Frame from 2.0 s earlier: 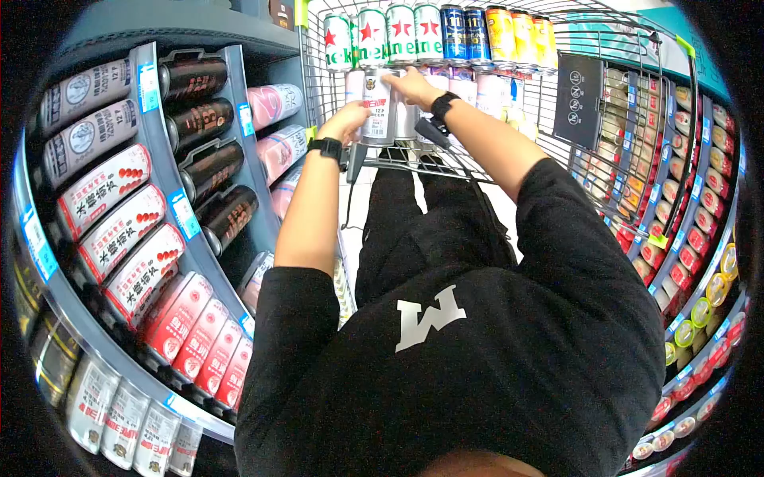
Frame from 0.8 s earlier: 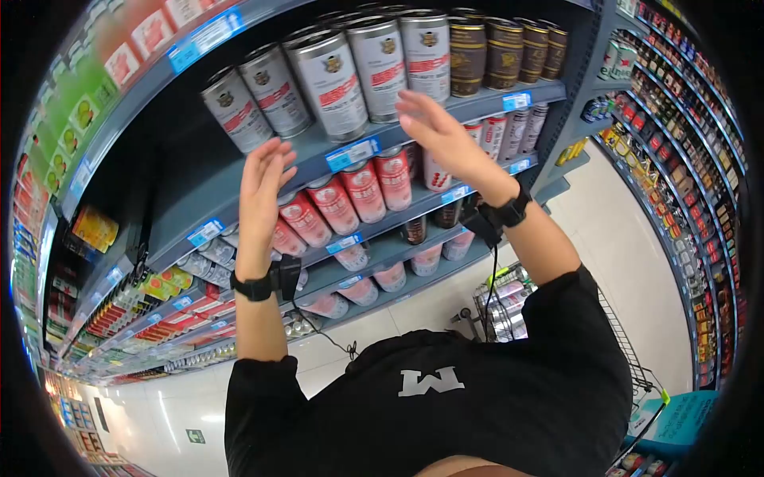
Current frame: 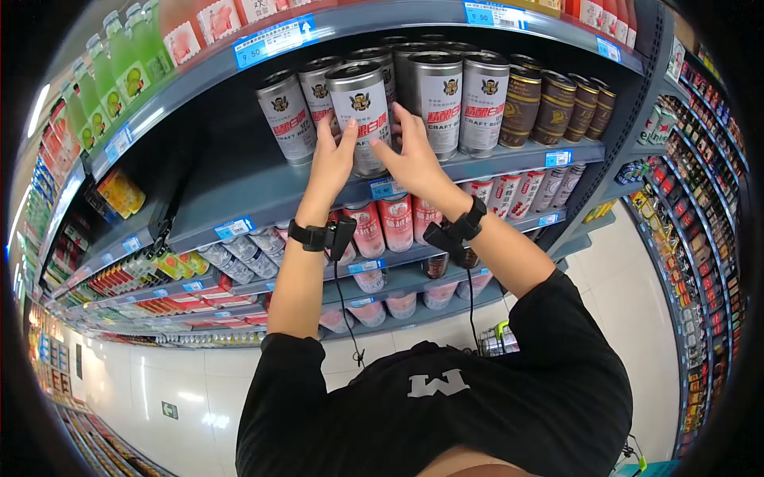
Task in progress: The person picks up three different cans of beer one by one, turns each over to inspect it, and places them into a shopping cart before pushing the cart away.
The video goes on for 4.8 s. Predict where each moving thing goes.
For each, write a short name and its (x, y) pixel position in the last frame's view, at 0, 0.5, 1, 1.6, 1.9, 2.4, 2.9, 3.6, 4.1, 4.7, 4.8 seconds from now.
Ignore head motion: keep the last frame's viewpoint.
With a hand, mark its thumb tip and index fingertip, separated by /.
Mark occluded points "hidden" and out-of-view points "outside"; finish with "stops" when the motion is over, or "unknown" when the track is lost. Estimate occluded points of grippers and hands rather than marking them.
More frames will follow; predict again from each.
silver craft beer can: (362, 117) (359, 107) (396, 198) (401, 217) (399, 212) (401, 219) (415, 218) (411, 221) (420, 221) stops
left hand: (353, 121)/(335, 112) (363, 124)/(331, 97) (392, 210)/(368, 184) (388, 216)/(380, 196) (398, 221)/(378, 192) (377, 217)/(399, 212) (394, 228)/(380, 201) (406, 244)/(389, 212) (421, 247)/(401, 216) stops
right hand: (376, 143)/(398, 105) (364, 135)/(387, 90) (400, 223)/(421, 151) (404, 221)/(412, 181) (400, 217)/(413, 175) (431, 191)/(401, 190) (425, 195)/(419, 179) (435, 193)/(421, 175) (414, 202)/(437, 160) (420, 192)/(429, 166) (419, 190)/(429, 169)

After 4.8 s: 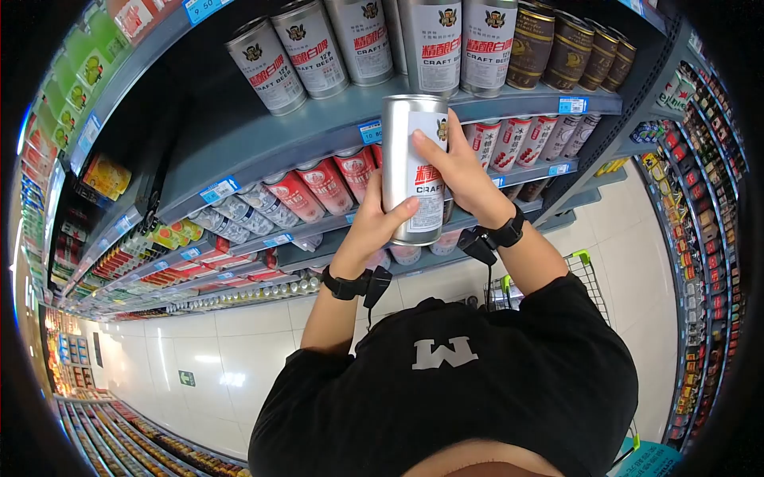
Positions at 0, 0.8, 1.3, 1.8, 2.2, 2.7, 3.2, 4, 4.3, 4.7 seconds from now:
silver craft beer can: (414, 168) (413, 167) (419, 168) (401, 171) (422, 197) (426, 184) (417, 184) (417, 185) (432, 200) (448, 195)
left hand: (413, 196)/(399, 168) (360, 154)/(433, 161) (365, 150)/(438, 158) (368, 164)/(448, 189) (381, 168)/(431, 182) (374, 167)/(416, 162) (361, 174)/(419, 166) (364, 173)/(426, 165) (375, 178)/(425, 173) (384, 176)/(437, 172)
right hand: (413, 134)/(426, 109) (441, 120)/(403, 141) (450, 133)/(422, 146) (455, 138)/(411, 148) (465, 134)/(417, 152) (467, 139)/(427, 143) (455, 147)/(422, 151) (462, 148)/(424, 151) (462, 150)/(432, 156) (464, 155)/(431, 157)

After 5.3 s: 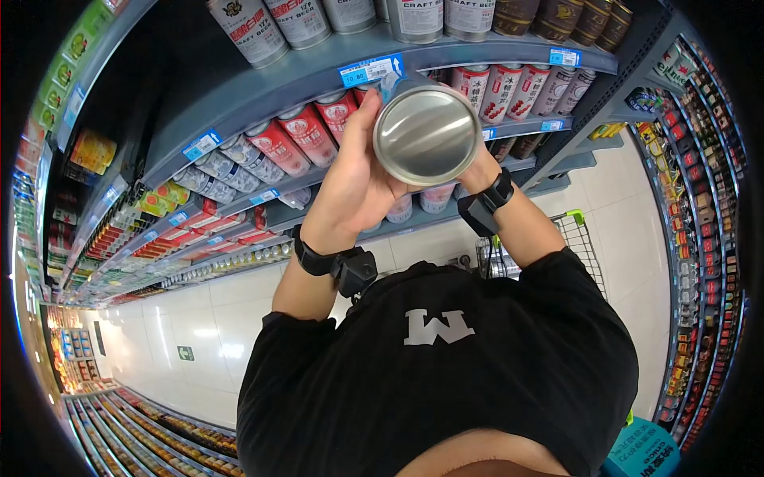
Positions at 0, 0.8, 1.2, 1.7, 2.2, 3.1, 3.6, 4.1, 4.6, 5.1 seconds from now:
silver craft beer can: (425, 130) (419, 127) (424, 138) (566, 234) (603, 321) (539, 297) (529, 294) (530, 294) (541, 298) (541, 298)
wire shopping cart with green corners: (559, 250) (559, 250) (559, 250) (559, 250) (559, 250) (559, 250) (559, 250) (559, 250) (559, 250) (602, 357)
left hand: (369, 100)/(415, 99) (425, 188)/(379, 100) (418, 192)/(394, 105) (513, 263)/(539, 175) (588, 327)/(613, 287) (528, 309)/(530, 286) (517, 301)/(516, 295) (519, 296)/(514, 283) (536, 273)/(528, 267) (518, 260)/(505, 256)
right hand: (447, 86)/(411, 89) (414, 190)/(423, 75) (416, 193)/(436, 82) (519, 269)/(594, 199) (603, 313)/(599, 309) (537, 291)/(530, 296) (528, 287)/(522, 294) (526, 287)/(526, 301) (537, 316)/(532, 316) (527, 400)/(519, 406)

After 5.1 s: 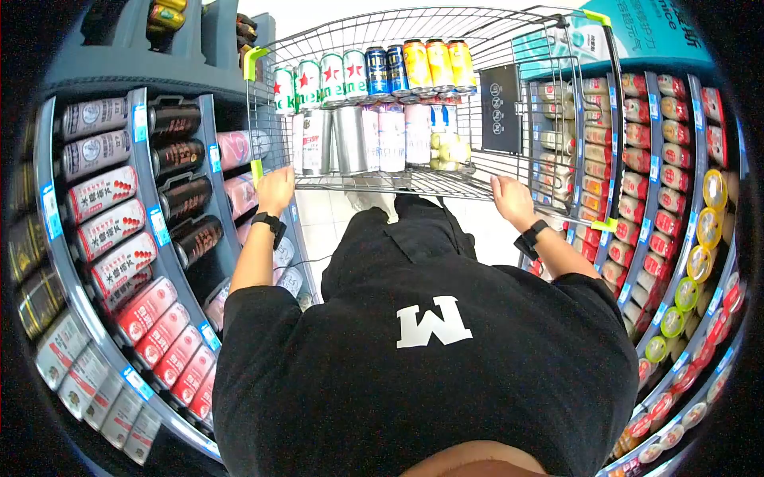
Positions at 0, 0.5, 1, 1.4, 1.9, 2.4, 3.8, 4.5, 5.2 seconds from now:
silver craft beer can: (84, 378) (84, 378) (84, 378) (84, 378) (84, 378) (84, 378) (88, 423) (108, 377) (113, 375)
wire shopping cart with green corners: (436, 117) (430, 100) (434, 51) (420, 43) (149, 228) stops
left hand: (291, 168)/(287, 179) (287, 158)/(287, 167) (282, 114)/(281, 125) (279, 103)/(281, 106) (180, 293)/(181, 284) (126, 418)/(119, 412) (97, 410)/(97, 431) (129, 368)/(118, 394) (141, 383)/(126, 377)
right hand: (493, 179)/(499, 186) (501, 160)/(504, 171) (499, 108)/(503, 122) (488, 102)/(497, 109) (150, 141)/(153, 132) (83, 379)/(77, 367) (104, 428)/(70, 415) (104, 395)/(91, 376) (104, 409)/(79, 375)

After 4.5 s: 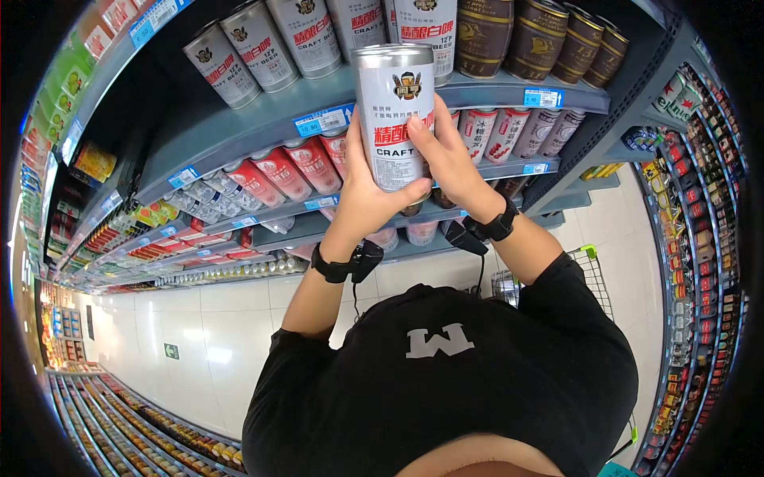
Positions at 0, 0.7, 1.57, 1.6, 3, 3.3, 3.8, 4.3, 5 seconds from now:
silver craft beer can: (398, 117) (415, 143) (421, 148) (420, 148) (422, 165) (424, 162) (418, 162) (411, 166) (402, 169)
left hand: (425, 183)/(359, 110) (420, 209)/(385, 144) (373, 193)/(406, 156) (378, 194)/(392, 148) (366, 150)/(453, 165) (367, 142)/(454, 163) (364, 145)/(448, 181) (377, 173)/(431, 190) (354, 139)/(430, 162)
right hand: (410, 118)/(410, 86) (414, 120)/(432, 74) (417, 120)/(432, 90) (412, 123)/(438, 86) (451, 115)/(415, 132) (446, 114)/(410, 137) (448, 123)/(405, 136) (415, 131)/(421, 121) (439, 112)/(420, 138)

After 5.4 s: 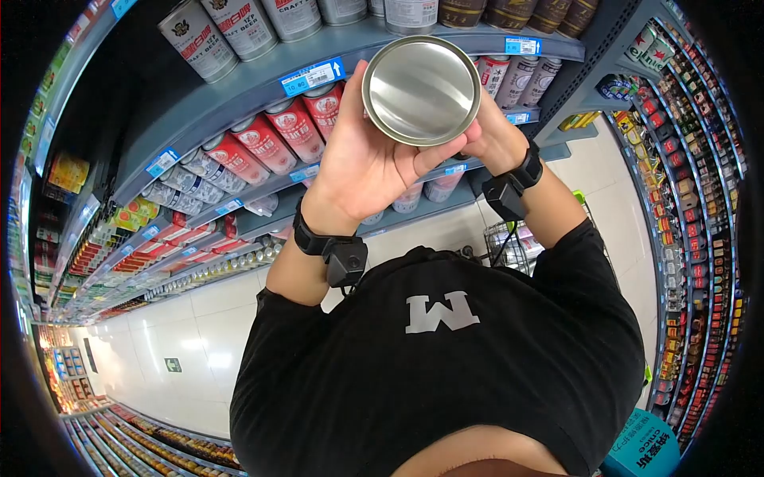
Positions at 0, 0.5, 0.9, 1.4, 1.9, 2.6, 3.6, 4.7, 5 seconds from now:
silver craft beer can: (420, 92) (451, 132) (544, 220) (582, 282) (548, 297) (536, 298) (551, 298) hidden hidden
left hand: (355, 66)/(442, 75) (430, 132)/(451, 141) (544, 239)/(538, 210) (580, 298)/(575, 275) (550, 309)/(539, 301) (542, 301)/(536, 298) (540, 245)/(538, 239) (376, 93)/(382, 84) (387, 32)/(384, 20)
right hand: (451, 44)/(407, 62) (471, 93)/(465, 77) (573, 203)/(564, 193) (597, 275)/(591, 278) (566, 289)/(556, 290) (546, 285)/(542, 296) (563, 317)/(555, 317) (490, 58)/(491, 37) (455, 11)/outside

